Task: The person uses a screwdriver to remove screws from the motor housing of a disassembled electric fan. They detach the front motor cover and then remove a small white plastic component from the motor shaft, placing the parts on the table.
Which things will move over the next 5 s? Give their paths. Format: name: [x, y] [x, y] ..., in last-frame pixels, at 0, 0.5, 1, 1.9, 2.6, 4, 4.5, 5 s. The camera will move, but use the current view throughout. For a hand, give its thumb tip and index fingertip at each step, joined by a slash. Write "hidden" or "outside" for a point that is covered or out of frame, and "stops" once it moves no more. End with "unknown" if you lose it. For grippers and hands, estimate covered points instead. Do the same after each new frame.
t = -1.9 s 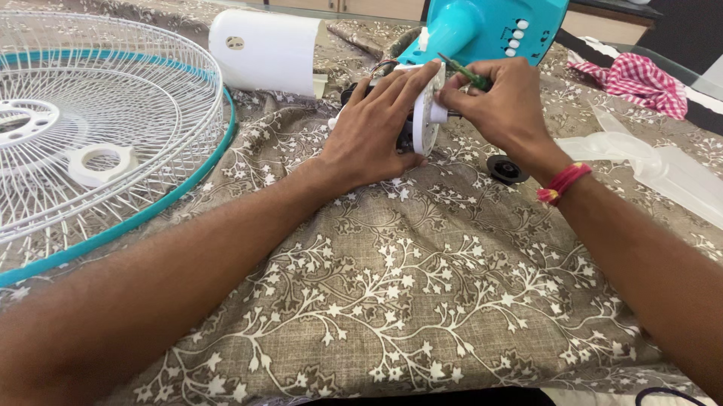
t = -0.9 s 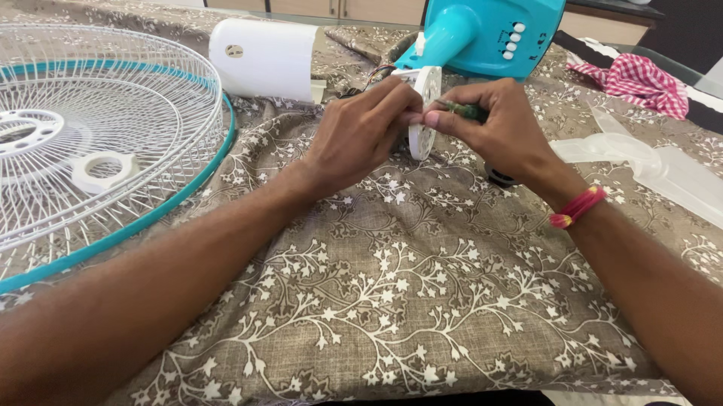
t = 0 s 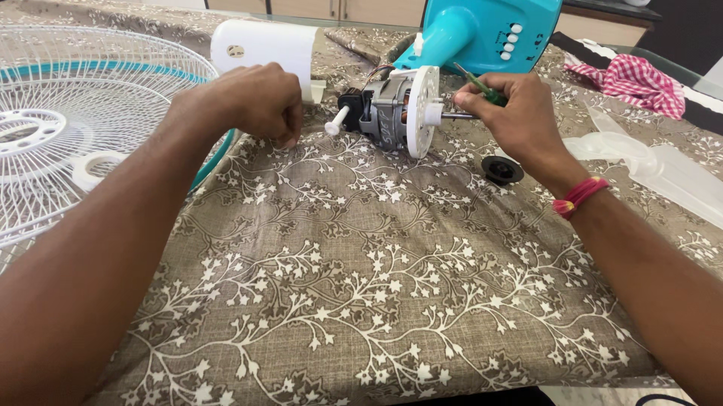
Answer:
green-handled screwdriver: [479, 85] [465, 89] [466, 124] [463, 126] [466, 132] [458, 132] [469, 126] [464, 129]
left hand: [282, 137]/[285, 139] [297, 97]/[274, 107] [389, 150]/[401, 63] [415, 168]/[407, 75] [410, 168]/[400, 81] stops
right hand: [460, 98]/[462, 101] [483, 94]/[474, 100] [482, 118]/[473, 122] [476, 124]/[465, 123] [461, 140]/[447, 121] [466, 129]/[463, 128] [460, 133]/[459, 132] [470, 124]/[469, 127]

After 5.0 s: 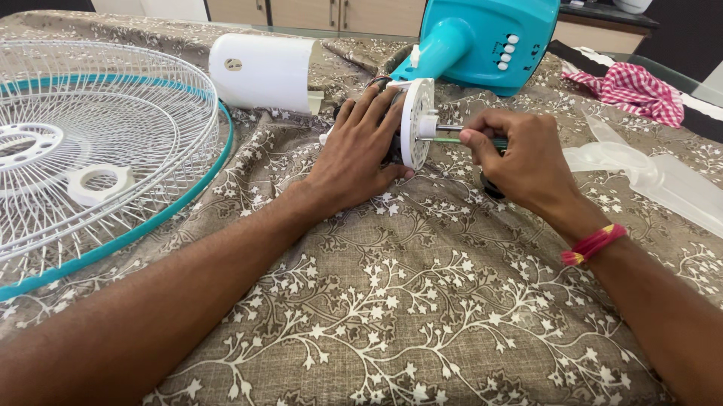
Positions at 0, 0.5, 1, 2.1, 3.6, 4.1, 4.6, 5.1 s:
left hand: [411, 180]/[401, 93] [411, 180]/[401, 91] [410, 179]/[401, 94] [415, 167]/[421, 99] [421, 172]/[422, 89] stops
right hand: [467, 136]/[466, 139] [457, 128]/[460, 131] [463, 146]/[466, 134] [451, 147]/[462, 134] [457, 157]/[463, 143] [458, 147]/[461, 134] [447, 148]/[453, 144] [453, 154]/[452, 140]

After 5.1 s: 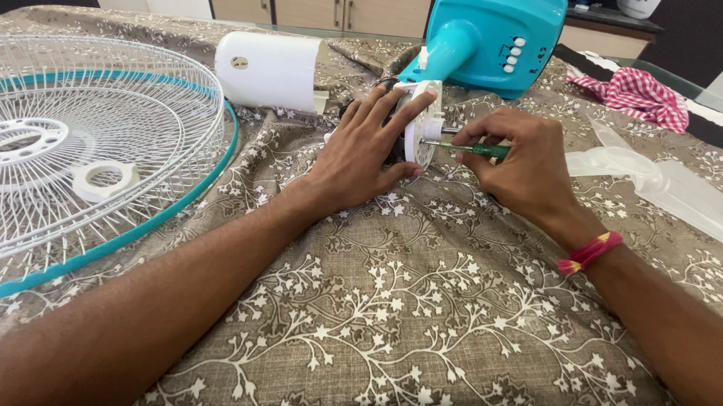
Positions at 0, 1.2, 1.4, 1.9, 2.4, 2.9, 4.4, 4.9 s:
green-handled screwdriver: [469, 148] [442, 132] [440, 132] [443, 139] [443, 143] [445, 141] [435, 149] [487, 98]
left hand: [425, 174]/[429, 92] [423, 176]/[427, 93] [422, 175]/[427, 92] [423, 174]/[426, 92] [420, 173]/[426, 91] [420, 174]/[426, 93] [421, 176]/[429, 92] [427, 155]/[420, 139]
right hand: [458, 156]/[457, 143] [425, 144]/[433, 138] [423, 149]/[428, 133] [429, 146]/[434, 137] [423, 149]/[429, 137] [425, 146]/[428, 138] [427, 155]/[439, 143] [443, 130]/[455, 124]

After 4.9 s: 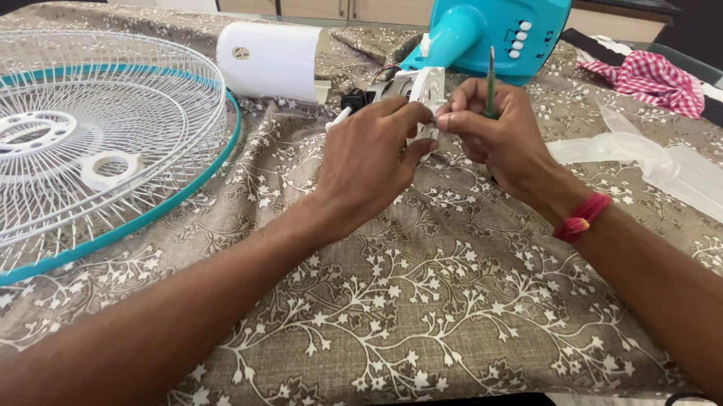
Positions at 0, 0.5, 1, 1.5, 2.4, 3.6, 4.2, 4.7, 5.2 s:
green-handled screwdriver: [490, 86] [441, 150] [429, 177] [449, 162] [481, 138] [479, 136] [474, 140] [485, 136] [480, 139]
left hand: [429, 145]/[422, 130] [336, 140]/[332, 146] [262, 148]/[279, 148] [286, 101]/[298, 95] [427, 168]/[404, 72] [417, 156]/[372, 128] stops
right hand: [446, 120]/[457, 114] [409, 172]/[421, 173] [409, 203]/[411, 192] [482, 119]/[477, 121] [477, 150]/[465, 134] [475, 137]/[474, 136] [486, 134]/[485, 155] [476, 146]/[489, 133] [487, 133]/[497, 120]

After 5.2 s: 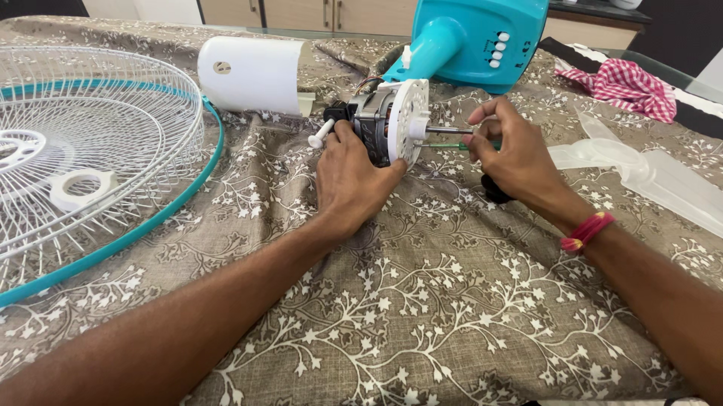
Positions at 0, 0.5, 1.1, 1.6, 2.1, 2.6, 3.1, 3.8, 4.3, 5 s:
right hand: [468, 140]/[477, 127] [466, 150]/[475, 140] [466, 150]/[481, 134] [461, 149]/[473, 149] [461, 165]/[471, 146] [467, 159]/[476, 135] [472, 144]/[470, 145] [472, 143]/[465, 150] [468, 153]/[476, 144] [460, 146]/[457, 151]

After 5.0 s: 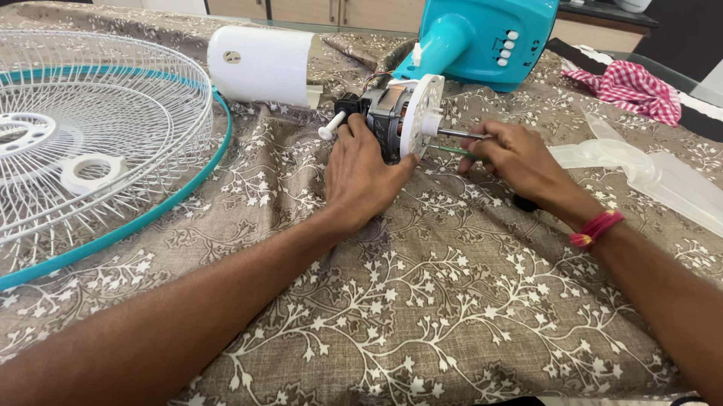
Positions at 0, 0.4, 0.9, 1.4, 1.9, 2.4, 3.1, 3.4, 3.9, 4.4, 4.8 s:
green-handled screwdriver: [461, 151] [471, 150] [467, 155] [463, 147] [465, 148] [468, 156] [483, 129] [464, 130] [457, 134] [482, 146] [544, 76]
round white front motor cover: [423, 120] [421, 121] [423, 121] [424, 120] [427, 120] [430, 123] [430, 122] [429, 120] [431, 121] [433, 123] [441, 121]
left hand: [411, 164]/[367, 132] [405, 153]/[365, 124] [416, 154]/[411, 170] [414, 154]/[408, 164] [422, 154]/[414, 166] [425, 159]/[418, 166] [421, 154]/[414, 167] [422, 154]/[412, 166] [420, 152]/[408, 167] [425, 145]/[399, 139] [436, 129]/[426, 111]
right hand: [468, 144]/[465, 150] [467, 162]/[473, 144] [462, 168]/[469, 161] [476, 152]/[469, 147] [481, 144]/[477, 148] [484, 153]/[478, 154] [457, 162]/[460, 143] [436, 154]/[443, 151] [441, 146]/[442, 134] [489, 153]/[501, 153] [510, 87]/[502, 105]

